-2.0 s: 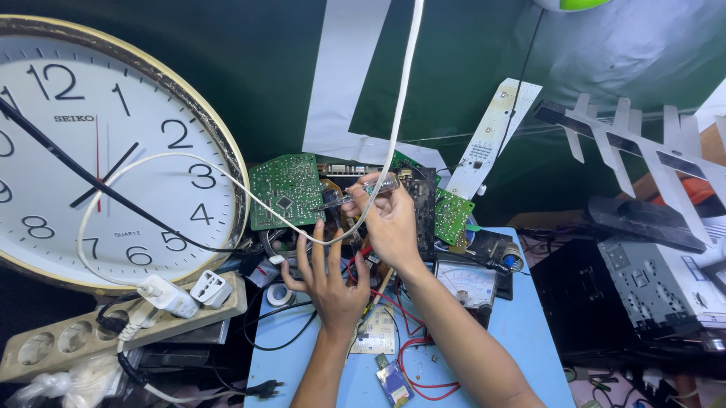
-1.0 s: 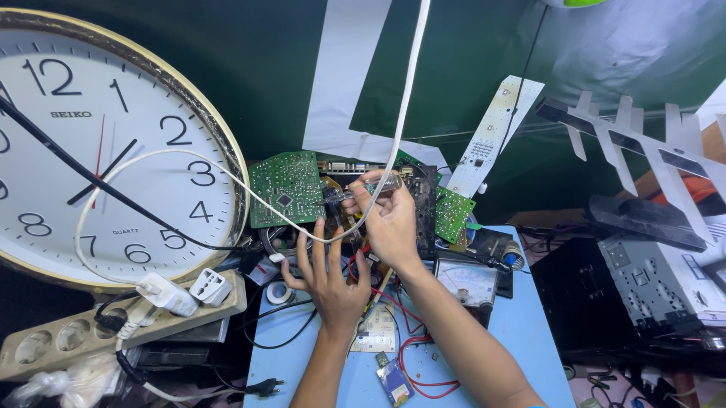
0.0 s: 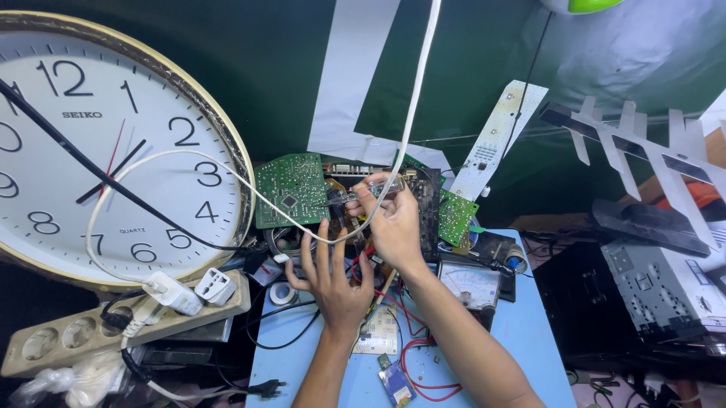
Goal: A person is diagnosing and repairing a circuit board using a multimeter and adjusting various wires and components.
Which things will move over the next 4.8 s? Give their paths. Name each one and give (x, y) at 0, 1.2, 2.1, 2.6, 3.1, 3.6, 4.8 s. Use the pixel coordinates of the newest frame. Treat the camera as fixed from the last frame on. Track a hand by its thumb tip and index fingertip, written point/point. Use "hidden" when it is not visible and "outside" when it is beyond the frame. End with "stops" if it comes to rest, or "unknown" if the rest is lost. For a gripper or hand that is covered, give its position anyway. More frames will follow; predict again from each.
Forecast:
clear-handled tester screwdriver: (365, 194) (367, 192) (367, 192) (366, 194) (365, 193) (371, 192) (385, 209)
left hand: (359, 253)/(346, 232) (359, 254)/(346, 232) (369, 263)/(373, 252) (366, 253)/(363, 240) (364, 254)/(361, 241) (361, 253)/(358, 240) (354, 257)/(356, 246)
right hand: (362, 188)/(366, 178) (364, 188)/(368, 180) (362, 190)/(366, 183) (363, 191)/(367, 182) (361, 191)/(365, 182) (366, 188)/(370, 181) (379, 219)/(381, 185)

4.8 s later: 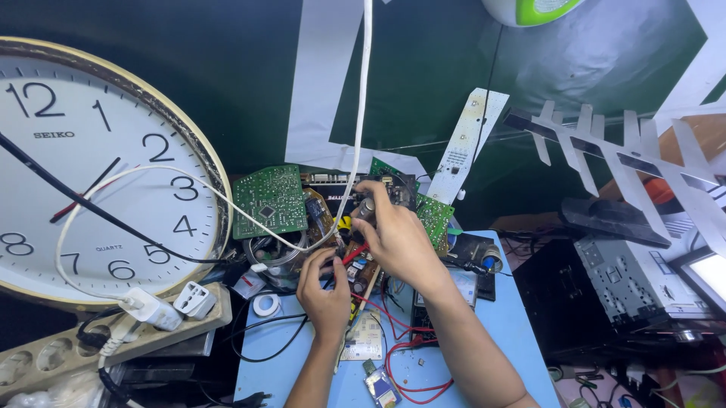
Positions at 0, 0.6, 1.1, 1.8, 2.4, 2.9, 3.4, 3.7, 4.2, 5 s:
clear-handled tester screwdriver: (361, 213) (340, 223) (335, 222) (341, 215) (354, 216) (346, 245) (328, 280) (319, 281) (332, 268) (320, 287)
left hand: (335, 262)/(336, 251) (335, 260)/(334, 249) (336, 257)/(336, 249) (333, 256)/(335, 250) (332, 261)/(333, 256) (336, 260)/(324, 244) (344, 263)/(319, 248) (340, 266)/(324, 254) (341, 267)/(332, 256) (336, 273)/(333, 263)
right hand: (355, 223)/(356, 190) (339, 230)/(331, 215) (337, 237)/(328, 219) (332, 216)/(334, 203) (346, 215)/(346, 199) (342, 248)/(335, 242) (333, 291)/(319, 275) (317, 299)/(308, 277) unknown

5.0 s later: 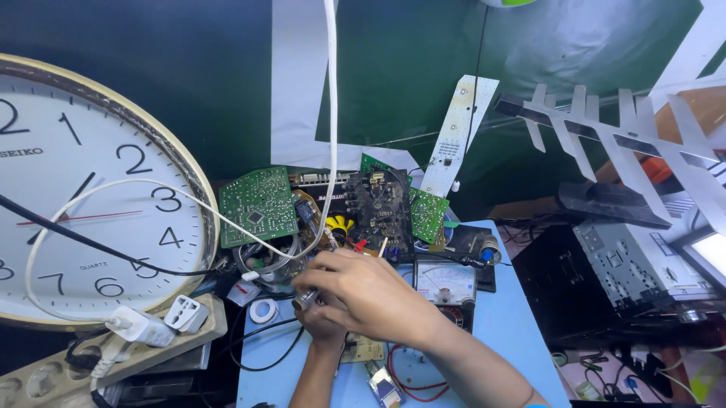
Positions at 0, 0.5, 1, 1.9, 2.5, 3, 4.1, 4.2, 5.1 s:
clear-handled tester screwdriver: (311, 292) (326, 274) (338, 277) (349, 262) (354, 266) (347, 264) (343, 262) (342, 262) (348, 252)
red multimeter probe: (358, 247) hidden hidden hidden hidden hidden (329, 271) (328, 272) (341, 262)
left hand: (328, 276)/(325, 266) (328, 288)/(330, 285) (346, 282)/(338, 291) (340, 275)/(339, 262) (336, 265)/(339, 258) (333, 265)/(336, 258) (335, 267)/(333, 264) (335, 268)/(333, 264) (336, 264)/(325, 256)
right hand: (313, 314)/(298, 288) (316, 284)/(311, 268) (341, 284)/(338, 273) (342, 264)/(334, 242) (349, 271)/(349, 250) (356, 269)/(357, 261) (349, 272)/(350, 259) (349, 272)/(348, 258) (354, 259)/(341, 241)

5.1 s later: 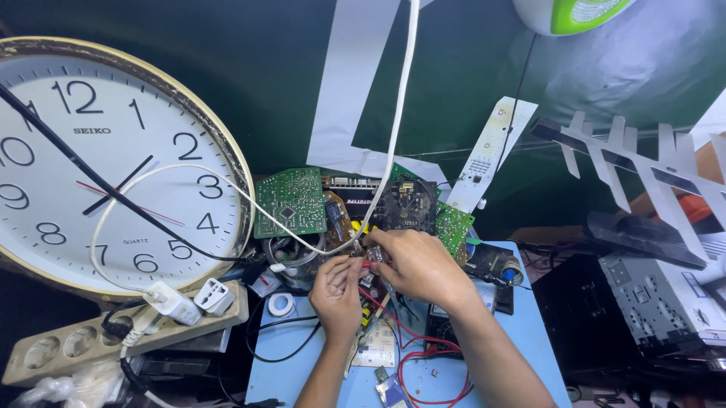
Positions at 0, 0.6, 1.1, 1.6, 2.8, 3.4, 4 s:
clear-handled tester screwdriver: (374, 255) (391, 257) (395, 264) (412, 235) (431, 216) (409, 232) hidden
red multimeter probe: (363, 265) (368, 263) (369, 266) (378, 227) (390, 245) stops
brown circuit board with yellow transformer: (369, 299) (369, 299) (369, 299) (375, 280) stops
left hand: (360, 266)/(350, 258) (356, 271)/(347, 265) (355, 279)/(341, 263) (381, 276)/(373, 266) (396, 276)/(385, 278) (395, 276)/(384, 269) (395, 275)/(381, 268)
right hand: (380, 263)/(368, 244) (390, 264)/(383, 248) (393, 272)/(393, 266) (391, 235)/(393, 224) (424, 215)/(417, 204) (408, 244)/(401, 223) (392, 255)/(396, 241)

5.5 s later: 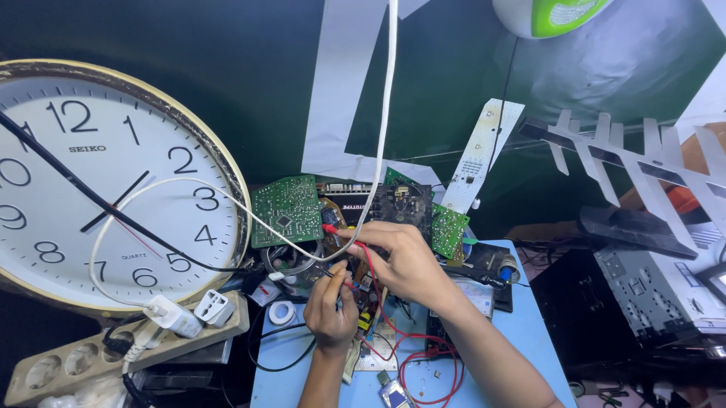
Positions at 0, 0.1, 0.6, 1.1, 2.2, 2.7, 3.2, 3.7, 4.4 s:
red multimeter probe: (339, 232) (333, 231) (355, 199) (343, 215) (335, 225) (335, 227) (335, 228) (325, 242) (338, 229)
black multimeter probe: (336, 289) (332, 287) (319, 254) (311, 256) stops
left hand: (346, 282)/(339, 272) (341, 278)/(335, 267) (330, 241)/(336, 226) (312, 249)/(307, 242) (302, 254)/(306, 244) (299, 256)/(306, 243) (300, 257)/(308, 245) (314, 246)/(309, 240) (306, 255)/(306, 243)
right hand: (348, 247)/(337, 235) (347, 247)/(334, 233) (363, 215)/(356, 199) (347, 220)/(339, 213) (345, 225)/(336, 220) (343, 226)/(333, 221) (343, 229)/(334, 222) (328, 256)/(318, 242) (347, 230)/(332, 224)

